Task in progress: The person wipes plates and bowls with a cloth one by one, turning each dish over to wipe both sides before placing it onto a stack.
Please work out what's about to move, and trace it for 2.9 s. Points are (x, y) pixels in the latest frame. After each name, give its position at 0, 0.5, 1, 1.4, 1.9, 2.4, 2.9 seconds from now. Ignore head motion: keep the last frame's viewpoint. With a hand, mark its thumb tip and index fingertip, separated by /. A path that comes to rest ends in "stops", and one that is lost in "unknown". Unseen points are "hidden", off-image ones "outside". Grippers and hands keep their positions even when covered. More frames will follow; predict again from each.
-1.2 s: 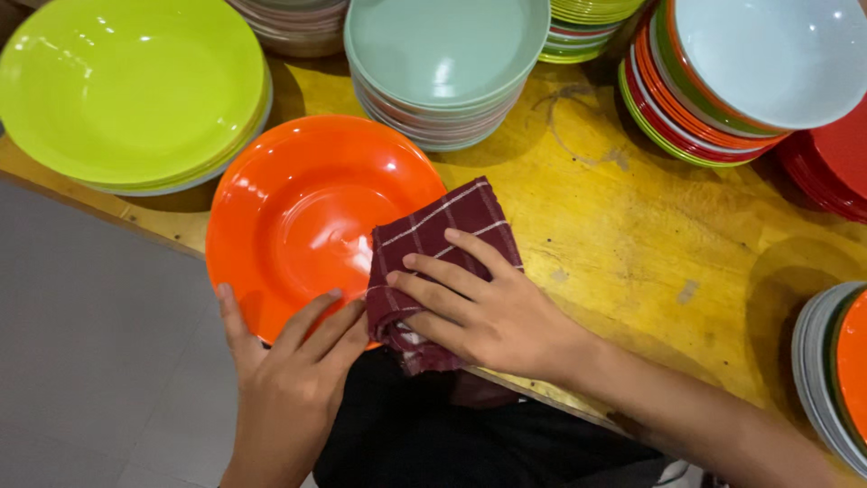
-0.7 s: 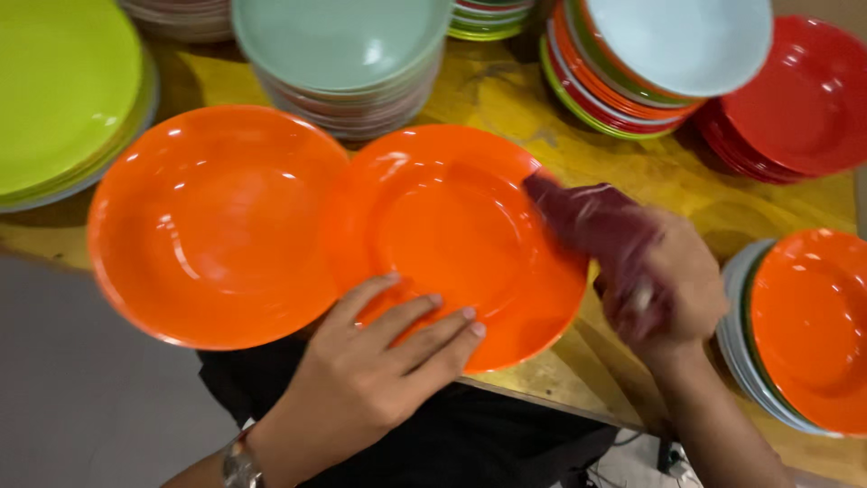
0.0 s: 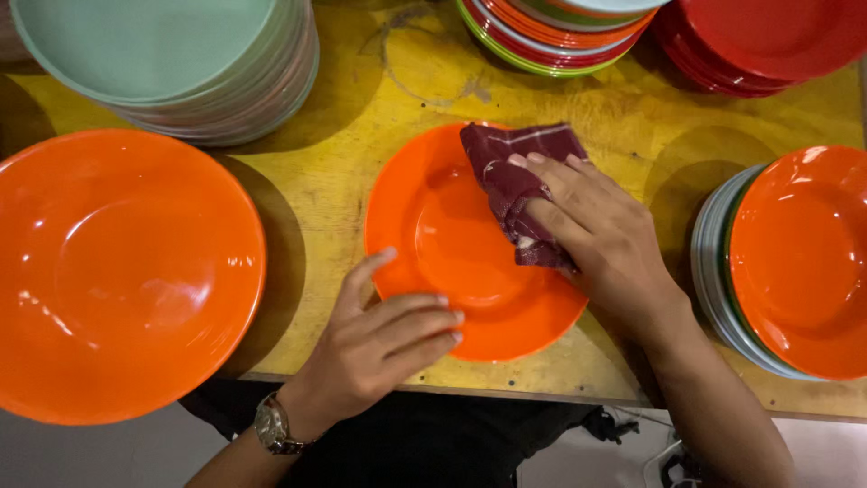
maroon checked cloth: (528, 187) (512, 200) (507, 205) (479, 255) (471, 247) (483, 275) (505, 269)
left hand: (437, 349)/(451, 339) (421, 332)/(434, 304) (425, 336)/(438, 319) (435, 347)/(445, 324) (431, 355)/(454, 332) (432, 363)/(453, 343) (435, 369)/(457, 342)
right hand: (540, 234)/(530, 206) (528, 267)/(491, 204) (527, 278)/(484, 212) (514, 305)/(472, 255) (515, 295)/(470, 266) (532, 334)/(484, 302) (553, 314)/(520, 300)

